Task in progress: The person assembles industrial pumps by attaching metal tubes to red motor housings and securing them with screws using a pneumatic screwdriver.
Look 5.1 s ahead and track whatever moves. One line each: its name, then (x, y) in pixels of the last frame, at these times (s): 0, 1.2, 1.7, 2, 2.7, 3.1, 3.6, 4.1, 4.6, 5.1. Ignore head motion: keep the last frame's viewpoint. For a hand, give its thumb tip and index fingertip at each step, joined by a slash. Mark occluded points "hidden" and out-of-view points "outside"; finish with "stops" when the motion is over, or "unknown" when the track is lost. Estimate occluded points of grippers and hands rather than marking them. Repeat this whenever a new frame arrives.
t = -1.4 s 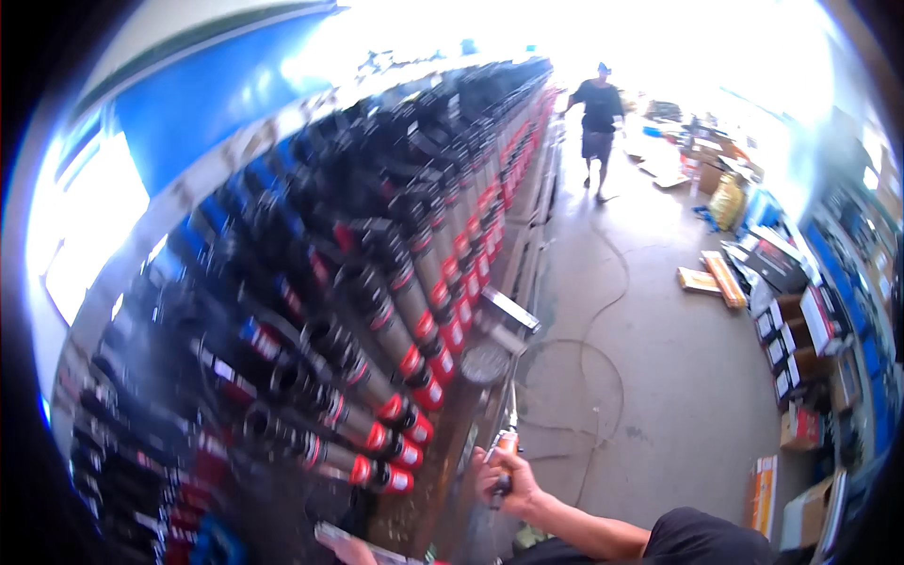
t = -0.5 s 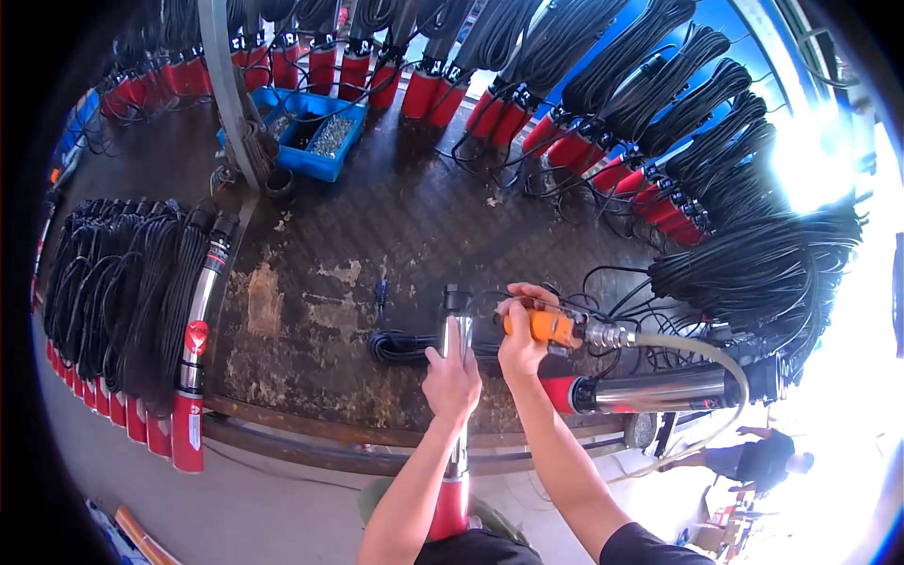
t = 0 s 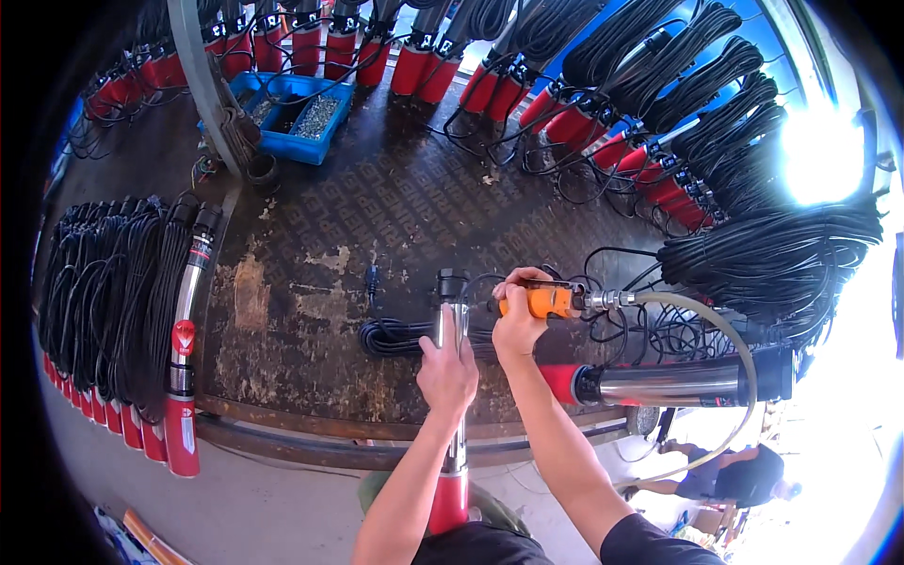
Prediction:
orange pneumatic screwdriver with air hose: (545, 301) (539, 299) (532, 305) (531, 302) (529, 289) (522, 281) (513, 277) (563, 474) (618, 533) (570, 542)
steel pump with red housing: (452, 398) (452, 402) (455, 403) (458, 401) (463, 398) (464, 391) (463, 388) (459, 416) stops
left hand: (465, 343)/(443, 307) (465, 343)/(442, 308) (471, 345)/(451, 308) (474, 345)/(454, 310) (476, 342)/(440, 317) (477, 342)/(438, 322) (476, 339)/(439, 320) (596, 537)/(586, 486) outside (631, 389)/(636, 386)
right hand: (509, 285)/(521, 274) (503, 283)/(513, 276) (495, 289)/(506, 272) (495, 288)/(506, 270) (493, 280)/(499, 272) (485, 276)/(492, 270) (474, 272)/(480, 266) (546, 449)/(560, 443) (612, 540)/(619, 519) (573, 529)/(582, 527)

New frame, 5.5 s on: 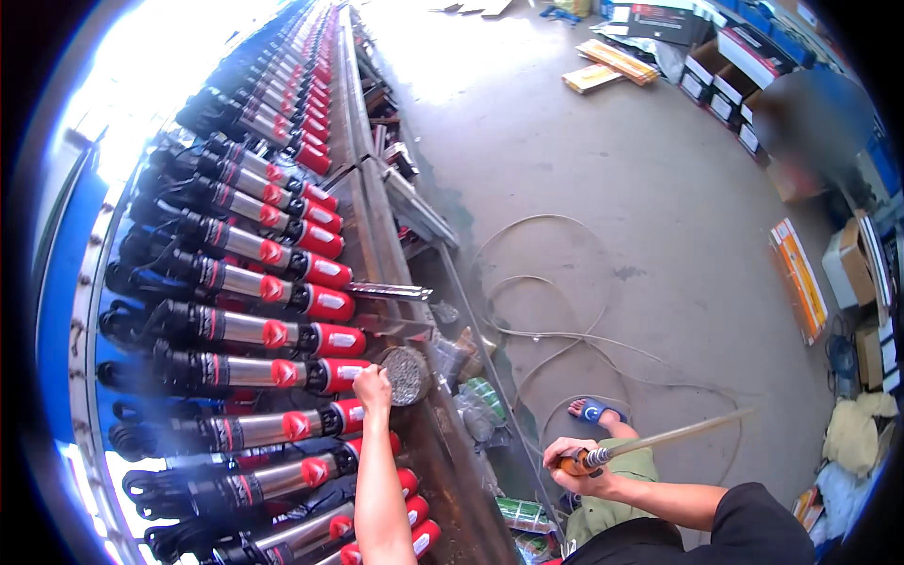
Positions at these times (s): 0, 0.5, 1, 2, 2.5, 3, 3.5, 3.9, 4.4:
orange pneumatic screwdriver with air hose: (579, 463) (537, 487) outside outside outside outside outside outside outside
left hand: (385, 370)/(380, 371) (386, 427)/(389, 427) outside outside outside outside outside stops
right hand: (554, 472)/(549, 465) (507, 496)/(502, 492) outside outside outside outside outside outside outside

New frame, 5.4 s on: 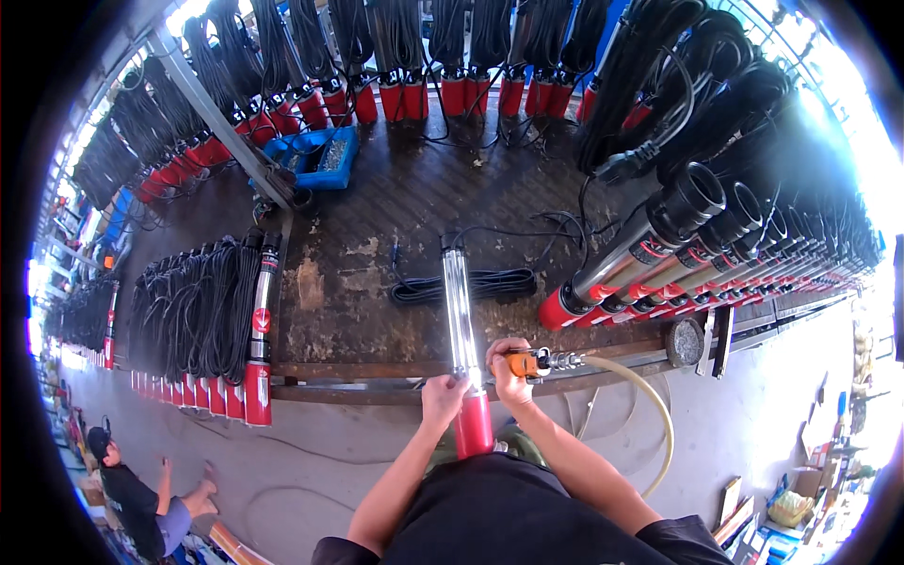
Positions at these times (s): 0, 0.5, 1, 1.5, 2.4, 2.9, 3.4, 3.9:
orange pneumatic screwdriver with air hose: (525, 363) (566, 367) (538, 356) hidden hidden hidden (538, 349) (538, 349)
steel pump with red housing: (463, 342) (453, 348) (405, 336) (305, 329) (278, 334) stops
coiled black power cable: (463, 287) (463, 287) (463, 287) (468, 288) (324, 250) (281, 316) (273, 323) (273, 323)
left hand: (468, 379)/(459, 397) (464, 368)/(434, 366) (428, 371)/(391, 356) (325, 349)/(298, 333) (307, 316)/(330, 315) (210, 417)/(205, 415) (317, 352)/(306, 336) (305, 350)/(298, 333)
right hand: (494, 357)/(501, 348) (554, 346)/(534, 348) (536, 334)/(511, 351) (486, 302)/(475, 268) (308, 278)/(301, 273) (281, 340)/(300, 306) (182, 272)/(190, 252) (243, 133)/(266, 124)

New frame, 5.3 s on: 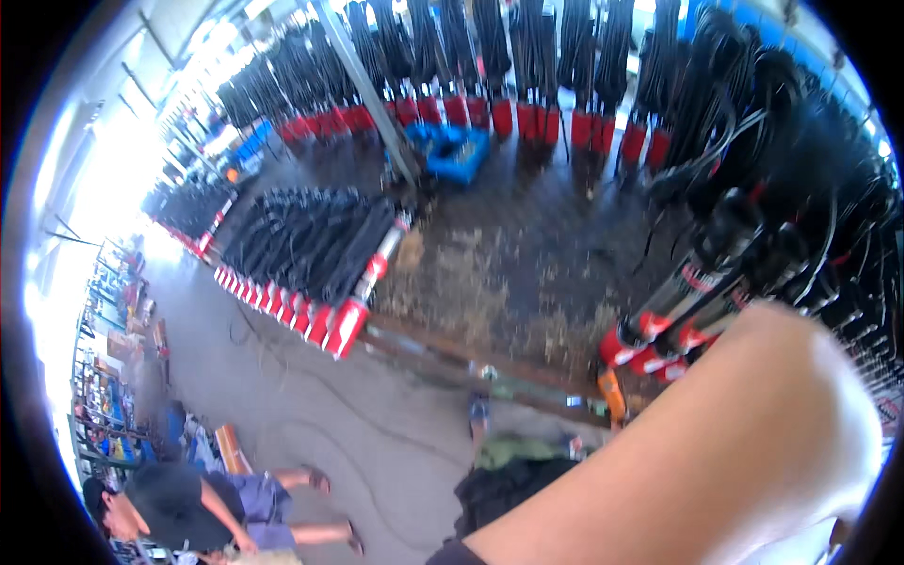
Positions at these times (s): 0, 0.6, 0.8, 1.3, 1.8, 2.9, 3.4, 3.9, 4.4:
orange pneumatic screwdriver with air hose: (612, 393) (646, 433) (665, 445) (690, 407) stops
steel pump with red housing: (667, 299) (667, 299) (667, 299) (677, 290) (652, 274) (520, 387) (514, 381) (501, 371) (444, 352)
coiled black power cable: hidden (715, 66) (715, 66) (715, 66) (715, 66) (655, 63) (560, 248) (562, 274) (573, 299)
right hand: (622, 447)/(631, 445) (645, 464)/(647, 467) (653, 474)/(654, 478) (660, 427)/(682, 423) (628, 391)/(639, 386) (691, 177)/(695, 110) (606, 263)/(596, 266) (549, 279)/(566, 264) (539, 316)/(532, 313)

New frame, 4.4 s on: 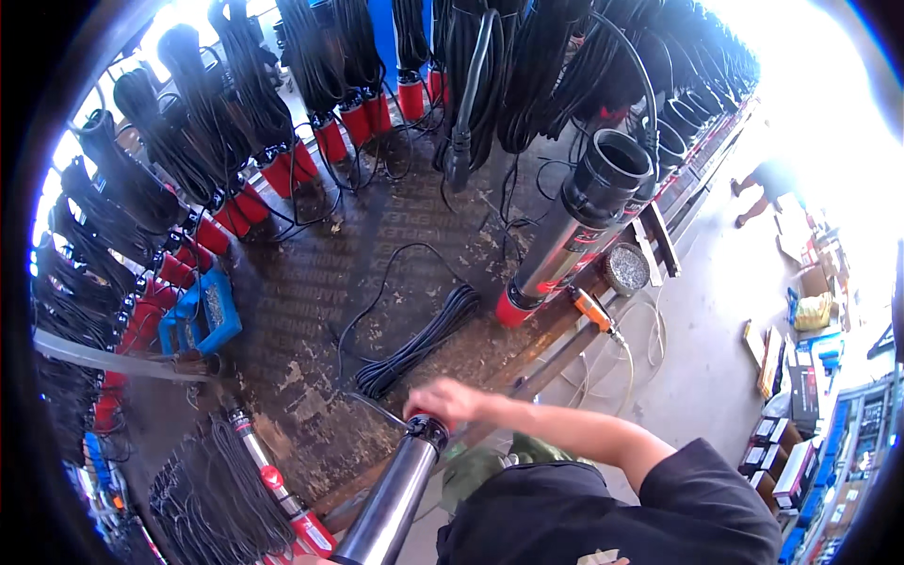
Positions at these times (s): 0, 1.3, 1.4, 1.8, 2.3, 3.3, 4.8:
steel pump with red housing: (395, 494) (514, 459) (550, 446) (545, 447) (510, 475) (529, 482) (519, 432)
thin metal mesh strip: hidden (702, 242) (702, 242) (653, 249) (663, 248) (514, 415) (513, 539)
left hand: outside outside/(659, 553) outside/(660, 559) outside/(674, 544) (489, 425)/(491, 423) (453, 429)/(460, 408) (522, 446)/(487, 422)
right hand: (417, 400)/(408, 399) (487, 410)/(479, 436) (542, 363)/(538, 376) (640, 285)/(653, 283) (652, 298)/(651, 293) (510, 394)/(500, 360) (522, 405)/(502, 403)

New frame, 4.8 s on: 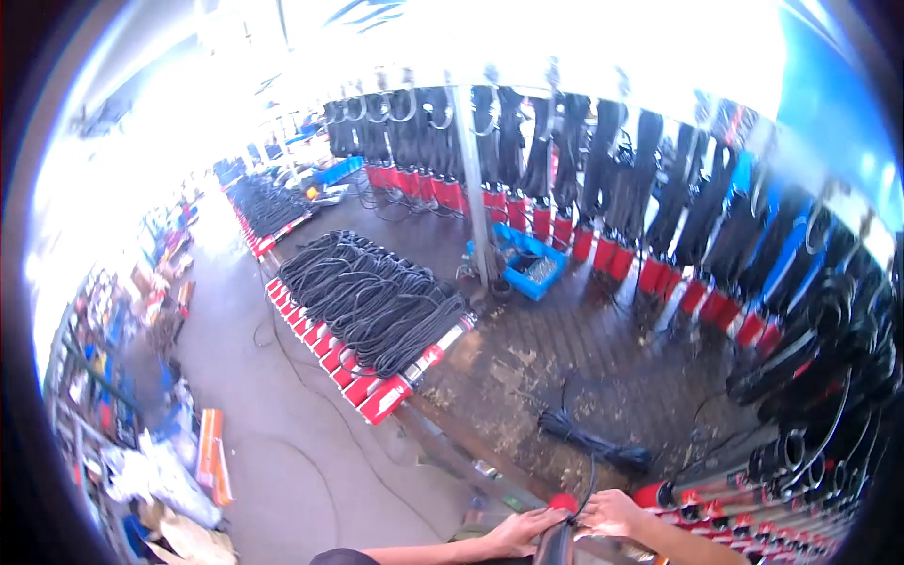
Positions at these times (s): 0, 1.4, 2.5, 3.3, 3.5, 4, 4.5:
steel pump with red housing: (557, 541) (584, 468) (583, 465) (583, 467) (586, 469) stops
thin metal mesh strip: (568, 523) (591, 482) (615, 485) (626, 494) stops
left hand: (548, 546)/(565, 512) (579, 485)/(559, 481) (574, 494)/(572, 489) (579, 494)/(567, 474) stops
right hand: (580, 535)/(577, 520) (575, 486)/(569, 483) (578, 490)/(580, 485) outside outside (595, 497)/(596, 495) (639, 513)/(631, 514)

